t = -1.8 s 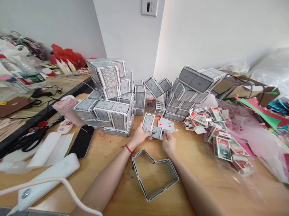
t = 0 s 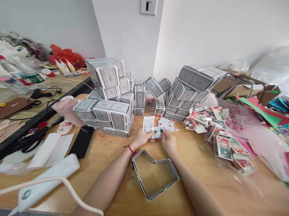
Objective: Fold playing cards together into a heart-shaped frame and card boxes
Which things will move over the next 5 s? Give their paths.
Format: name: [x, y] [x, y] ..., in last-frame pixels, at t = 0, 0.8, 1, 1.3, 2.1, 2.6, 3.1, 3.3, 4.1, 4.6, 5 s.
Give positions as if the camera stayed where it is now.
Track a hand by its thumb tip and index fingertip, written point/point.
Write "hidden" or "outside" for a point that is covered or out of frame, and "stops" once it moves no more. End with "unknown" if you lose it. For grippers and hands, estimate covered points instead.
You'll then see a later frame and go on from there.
folded playing-card assembly: [153, 128] [154, 128] [154, 129] [153, 129] [153, 129] [154, 129] [150, 130] [150, 128] [150, 127] [148, 124] [148, 124]
red hearts playing card: [166, 124] [166, 124] [166, 124] [166, 124] [166, 124] [166, 124] [166, 124] [166, 123] [167, 126] [171, 128] [164, 133]
left hand: [156, 132]/[155, 133] [158, 132]/[158, 130] [158, 132]/[158, 130] [157, 132]/[157, 133] [157, 132]/[156, 133] [155, 131]/[156, 129] [145, 126]/[144, 121] [144, 126]/[139, 120] [145, 126]/[139, 116] [145, 124]/[140, 117] [145, 124]/[140, 118]
right hand: [162, 131]/[164, 138] [165, 128]/[157, 126] [164, 129]/[158, 127] [164, 129]/[161, 136] [163, 132]/[162, 138] [165, 132]/[165, 139] [169, 129]/[170, 124] [167, 129]/[169, 122] [165, 131]/[171, 125] [171, 133]/[173, 129] [166, 136]/[164, 136]

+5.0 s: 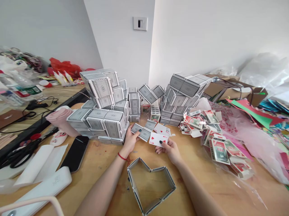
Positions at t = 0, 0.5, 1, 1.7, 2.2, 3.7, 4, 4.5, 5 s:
folded playing-card assembly: [144, 131] [144, 131] [144, 131] [147, 131] [147, 131] [151, 135] [151, 134] [151, 134] [154, 139]
left hand: [140, 131]/[136, 125] [140, 131]/[136, 125] [141, 131]/[136, 125] [142, 132]/[136, 126] [142, 132]/[141, 129] [148, 137]/[145, 131] [148, 137]/[146, 132] [148, 138]/[146, 133] [145, 141]/[145, 125]
right hand: [161, 142]/[161, 143] [161, 143]/[161, 143] [162, 141]/[162, 143] [165, 137]/[165, 139] [164, 138]/[165, 142] [159, 140]/[161, 143] [160, 140]/[162, 142] [161, 138]/[162, 142] [163, 138]/[166, 129]

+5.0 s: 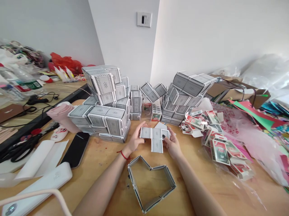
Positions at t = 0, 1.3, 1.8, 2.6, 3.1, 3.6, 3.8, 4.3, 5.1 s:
folded playing-card assembly: [154, 137] [152, 141] [152, 141] [152, 142] [151, 143] [152, 142] [153, 137] [152, 134] [152, 134]
left hand: [145, 139]/[146, 124] [149, 137]/[148, 132] [149, 137]/[147, 129] [150, 139]/[146, 132] [151, 139]/[145, 132] [150, 137]/[146, 131] [144, 131]/[145, 127] [149, 139]/[149, 127] [149, 138]/[150, 136]
right hand: [163, 136]/[166, 128] [161, 136]/[162, 141] stops

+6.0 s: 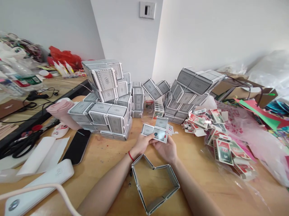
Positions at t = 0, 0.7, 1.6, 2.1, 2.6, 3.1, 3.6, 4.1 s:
folded playing-card assembly: [156, 131] [157, 131] [155, 129] [156, 130] [157, 131] [153, 129] [159, 137] [153, 140]
left hand: [156, 135]/[155, 129] [158, 137]/[159, 131] [156, 134]/[158, 132] [158, 137]/[160, 134] [159, 138]/[160, 136] [156, 135]/[152, 123] [153, 135]/[153, 126] [153, 133]/[153, 131]
right hand: [165, 132]/[157, 130] [165, 132]/[158, 133] [163, 133]/[157, 139] [164, 134]/[160, 136] [165, 132]/[162, 137] [163, 132]/[163, 127] [165, 132]/[164, 126] [168, 133]/[165, 132]

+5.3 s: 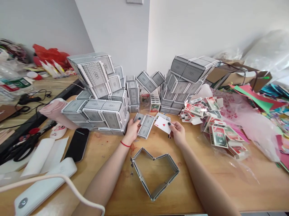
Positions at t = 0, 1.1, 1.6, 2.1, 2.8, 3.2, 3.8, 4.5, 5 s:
folded playing-card assembly: [144, 125] [145, 125] [145, 125] [145, 125] [145, 126] [148, 127] [150, 131] [152, 132] [153, 132]
red hearts playing card: [163, 125] [161, 126] [160, 128] [160, 129] [161, 129] [162, 128] [163, 129] stops
left hand: [142, 120]/[140, 118] [143, 122]/[141, 118] [143, 122]/[139, 116] [144, 123]/[140, 117] [144, 123]/[140, 117] [145, 124]/[144, 121] [148, 127]/[147, 123] [150, 128]/[148, 125] [151, 129]/[148, 122]
right hand: [169, 124]/[169, 125] [165, 125]/[164, 123] [163, 127]/[161, 124] [164, 127]/[161, 125] [164, 126]/[162, 124] [164, 126]/[163, 127] [163, 126]/[162, 128] [161, 128]/[162, 131] [161, 127]/[159, 127]

